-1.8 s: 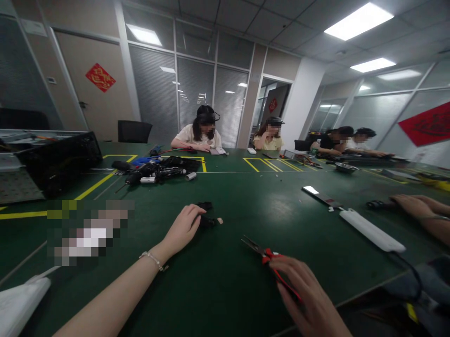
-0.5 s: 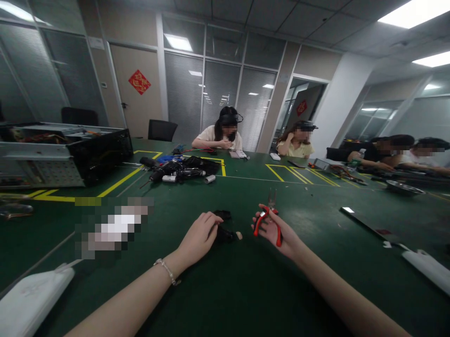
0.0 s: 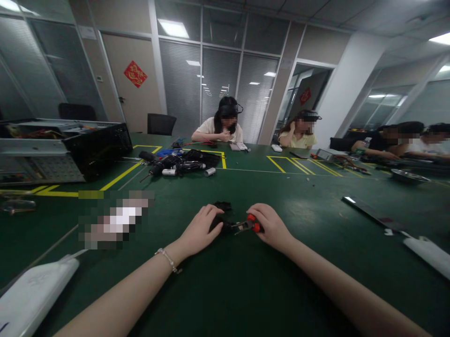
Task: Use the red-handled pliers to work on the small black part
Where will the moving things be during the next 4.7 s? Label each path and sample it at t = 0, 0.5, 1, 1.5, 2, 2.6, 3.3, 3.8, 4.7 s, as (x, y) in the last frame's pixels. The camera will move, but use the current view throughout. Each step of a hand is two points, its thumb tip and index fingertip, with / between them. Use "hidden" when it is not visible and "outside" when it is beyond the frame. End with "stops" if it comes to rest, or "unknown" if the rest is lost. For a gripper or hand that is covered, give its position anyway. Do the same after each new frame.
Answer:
red-handled pliers: (250, 224) (250, 222) (246, 230) (257, 217) (277, 203) (255, 221) (247, 229) stops
small black plastic part: (221, 226) (220, 226) (222, 236) stops
left hand: (221, 225)/(225, 215) (225, 233)/(227, 221) (227, 249)/(232, 230) (227, 248)/(232, 230) (226, 246)/(231, 229) (226, 246)/(231, 230) (228, 249)/(231, 233) stops
right hand: (256, 226)/(246, 213) (255, 225)/(248, 214) (249, 231)/(244, 223) (263, 218)/(254, 211) (273, 203)/(266, 200) (261, 224)/(254, 216) (254, 225)/(247, 221) (254, 225)/(248, 222) (255, 224)/(250, 224)

